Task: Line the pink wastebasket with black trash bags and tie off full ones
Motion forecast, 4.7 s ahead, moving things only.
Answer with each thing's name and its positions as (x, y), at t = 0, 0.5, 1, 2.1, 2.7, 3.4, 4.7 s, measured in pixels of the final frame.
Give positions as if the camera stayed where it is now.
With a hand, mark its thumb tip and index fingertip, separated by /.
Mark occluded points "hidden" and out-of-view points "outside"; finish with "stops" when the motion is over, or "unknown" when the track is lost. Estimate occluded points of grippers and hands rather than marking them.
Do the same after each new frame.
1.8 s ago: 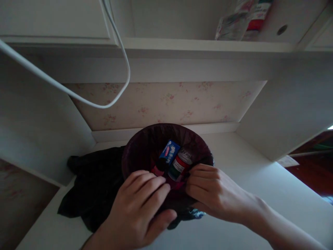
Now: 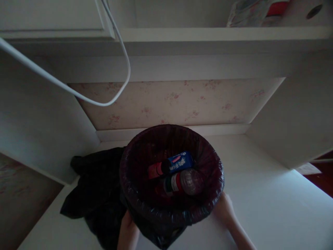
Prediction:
filled black trash bag: (172, 181) (173, 181) (172, 181) (171, 185) (172, 162) (169, 160) (169, 156)
right hand: (207, 189)/(204, 194) (205, 194)/(205, 199) (205, 192)/(206, 198) (229, 186)/(225, 183) (237, 153)/(240, 125) (214, 138)/(210, 136) (242, 121)/(252, 115)

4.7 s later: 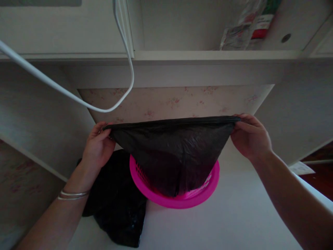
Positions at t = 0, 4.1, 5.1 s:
filled black trash bag: (174, 153) (171, 193) (179, 195)
left hand: (113, 129)/(103, 122) (134, 152)/(130, 148) (108, 151)/(110, 146)

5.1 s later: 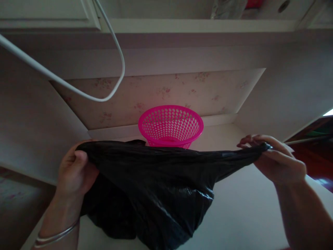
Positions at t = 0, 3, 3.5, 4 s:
filled black trash bag: (169, 189) (178, 221) (179, 217) (175, 225)
left hand: (85, 150)/(91, 144) (168, 166)/(171, 164) (169, 170)/(162, 173) (198, 212)/(202, 192)
right hand: (266, 150)/(256, 142) (195, 172)/(189, 174) (191, 179)/(194, 169) (182, 221)/(164, 186)

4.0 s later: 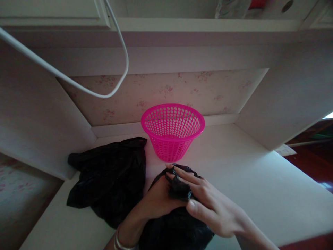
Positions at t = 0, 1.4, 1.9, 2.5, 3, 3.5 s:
filled black trash bag: (176, 214) (187, 209) (179, 201) (182, 201) (180, 198) (186, 198)
left hand: (198, 203)/(202, 185) (182, 191)/(183, 189) (184, 183)/(181, 182) (186, 202)/(196, 196) (190, 207)/(197, 203) (184, 209)/(192, 207)

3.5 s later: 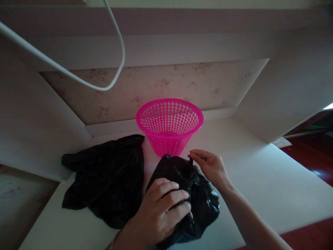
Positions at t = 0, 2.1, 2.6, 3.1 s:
filled black trash bag: (185, 197) (246, 164) (230, 151) (237, 143)
left hand: (183, 209)/(191, 206) (154, 190)/(156, 198) (100, 186)/(100, 184) unknown
right hand: (190, 153)/(188, 153) (246, 143)/(244, 143) (243, 130)/(243, 126) (201, 149)/(202, 129)

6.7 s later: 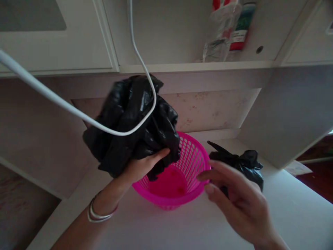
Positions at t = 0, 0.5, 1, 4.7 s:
empty black trash bag: (136, 125) (162, 152) (159, 156) (168, 180)
left hand: (170, 148)/(162, 130) (161, 179)/(158, 153) (120, 157)/(119, 149) outside/(163, 219)
right hand: (206, 186)/(205, 160) (187, 148)/(187, 149) (188, 163)/(198, 170) unknown

